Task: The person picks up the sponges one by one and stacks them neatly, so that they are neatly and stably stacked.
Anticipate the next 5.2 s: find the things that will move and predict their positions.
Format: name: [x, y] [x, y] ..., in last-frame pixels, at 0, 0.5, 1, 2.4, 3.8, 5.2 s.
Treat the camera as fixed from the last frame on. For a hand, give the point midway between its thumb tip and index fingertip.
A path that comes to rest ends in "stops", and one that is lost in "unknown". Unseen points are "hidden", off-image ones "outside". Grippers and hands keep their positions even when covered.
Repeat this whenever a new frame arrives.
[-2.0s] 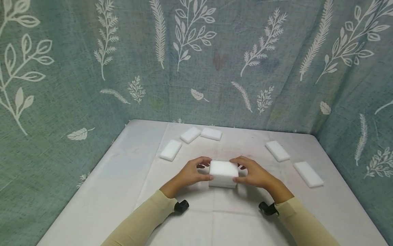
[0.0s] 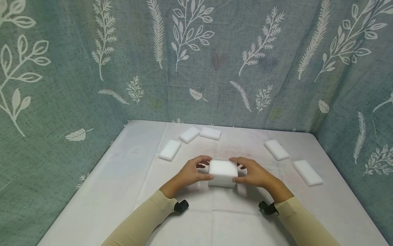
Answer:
white rectangular sponge: [276, 150] [276, 150] [276, 150] [274, 146] [273, 148] [261, 150]
right hand: [223, 169] [228, 170] [235, 168] [265, 148] [270, 152] [257, 151]

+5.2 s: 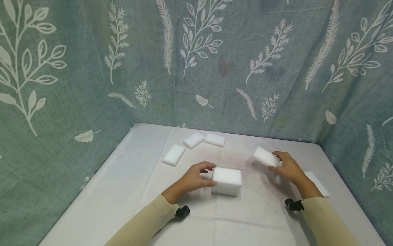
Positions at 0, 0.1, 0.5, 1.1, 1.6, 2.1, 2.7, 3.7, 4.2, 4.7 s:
white rectangular sponge: [266, 158] [265, 158] [260, 159] [256, 160] [252, 161] [249, 162] [243, 165] [234, 171] [233, 172] [230, 172]
right hand: [262, 159] [261, 159] [257, 160] [253, 161] [249, 162] [245, 163] [240, 166] [231, 171] [229, 172] [227, 173]

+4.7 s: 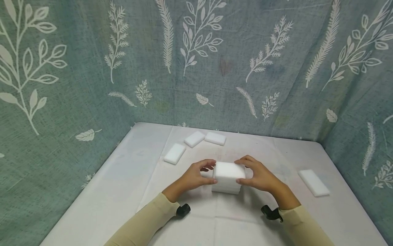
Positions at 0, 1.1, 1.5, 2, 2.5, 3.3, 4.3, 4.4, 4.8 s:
right hand: [227, 172] [225, 173] [225, 173] [229, 173] [228, 173] [228, 172] [228, 172] [229, 172] [243, 171]

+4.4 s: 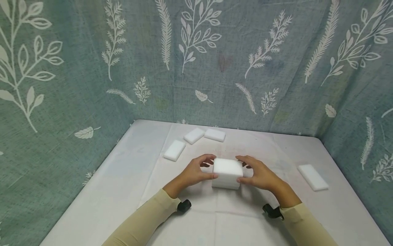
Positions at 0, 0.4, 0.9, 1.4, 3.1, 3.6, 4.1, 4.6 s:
white rectangular sponge: [313, 177] [313, 177] [313, 177] hidden [310, 176] [293, 166] [280, 165] [273, 162]
right hand: [229, 168] [242, 167] [257, 167] [276, 166] [304, 177] [287, 167] [274, 166] [267, 162]

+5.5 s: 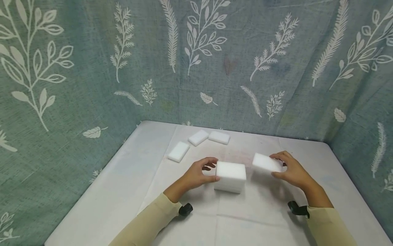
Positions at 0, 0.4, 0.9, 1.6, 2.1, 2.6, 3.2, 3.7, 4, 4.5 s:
white rectangular sponge: [267, 164] [264, 164] [261, 162] [253, 161] [247, 163] [242, 164] [239, 164] [238, 164] [236, 164] [233, 165]
right hand: [262, 165] [259, 164] [256, 162] [248, 161] [243, 162] [237, 163] [235, 165] [233, 165] [232, 165] [229, 165]

